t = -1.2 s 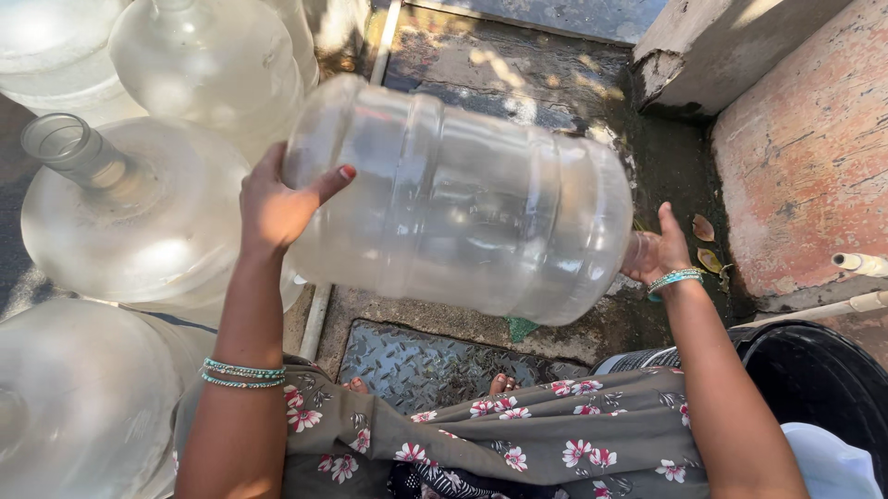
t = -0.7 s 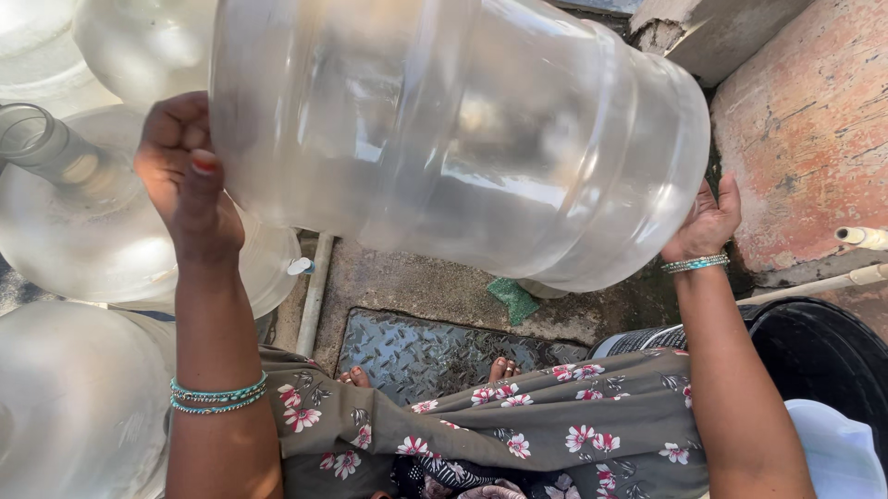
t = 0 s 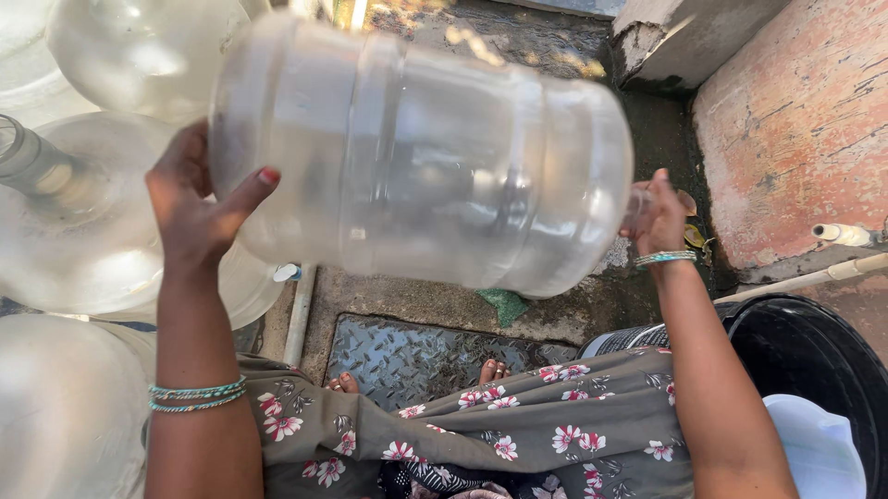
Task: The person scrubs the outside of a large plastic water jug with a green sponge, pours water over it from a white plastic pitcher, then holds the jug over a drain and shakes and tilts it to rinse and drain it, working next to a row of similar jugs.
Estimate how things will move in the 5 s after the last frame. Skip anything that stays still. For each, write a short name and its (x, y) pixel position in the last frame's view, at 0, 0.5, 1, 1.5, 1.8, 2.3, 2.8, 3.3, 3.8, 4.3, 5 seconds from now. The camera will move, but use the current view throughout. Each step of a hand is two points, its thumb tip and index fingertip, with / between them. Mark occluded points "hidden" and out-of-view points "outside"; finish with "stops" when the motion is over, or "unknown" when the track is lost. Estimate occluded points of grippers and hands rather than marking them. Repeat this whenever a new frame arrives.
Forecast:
large clear plastic water jug: (423, 157) (423, 205) (429, 127) (413, 237) (422, 120) (417, 240) (420, 131) (422, 236) (420, 200) (423, 173) (423, 234)
left hand: (270, 173)/(236, 128) (303, 170)/(269, 168) (118, 150)/(180, 97) (283, 171)/(272, 194) (202, 172)/(214, 122) (307, 176)/(263, 210) (186, 151)/(206, 115) (296, 177)/(258, 198) (288, 154)/(268, 164) (258, 175)/(240, 132) (302, 171)/(262, 212)
right hand: (667, 165)/(623, 187) (644, 182)/(597, 217) (709, 171)/(691, 175) (619, 198)/(588, 233) (684, 177)/(665, 174) (611, 198)/(594, 221) (717, 164)/(663, 174) (628, 185)/(600, 218) (627, 186)/(593, 221) (650, 173)/(622, 188) (609, 196)/(585, 231)

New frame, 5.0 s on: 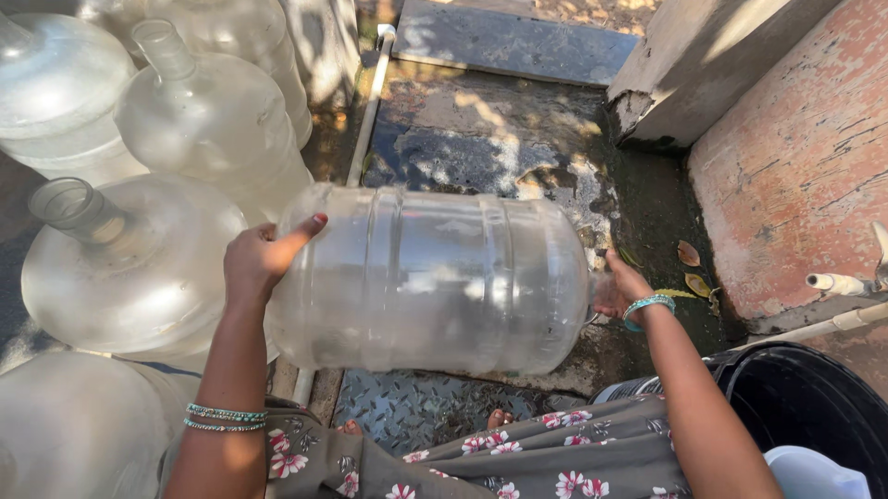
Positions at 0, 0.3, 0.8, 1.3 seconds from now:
large clear plastic water jug: (430, 281) (438, 251) (451, 270) (449, 265)
left hand: (321, 223)/(283, 260) (322, 224)/(300, 235) (347, 231)/(279, 263) (344, 231)/(283, 259)
right hand: (608, 246)/(588, 280) (622, 242)/(601, 271) (632, 244)/(609, 285) (630, 246)/(609, 283)

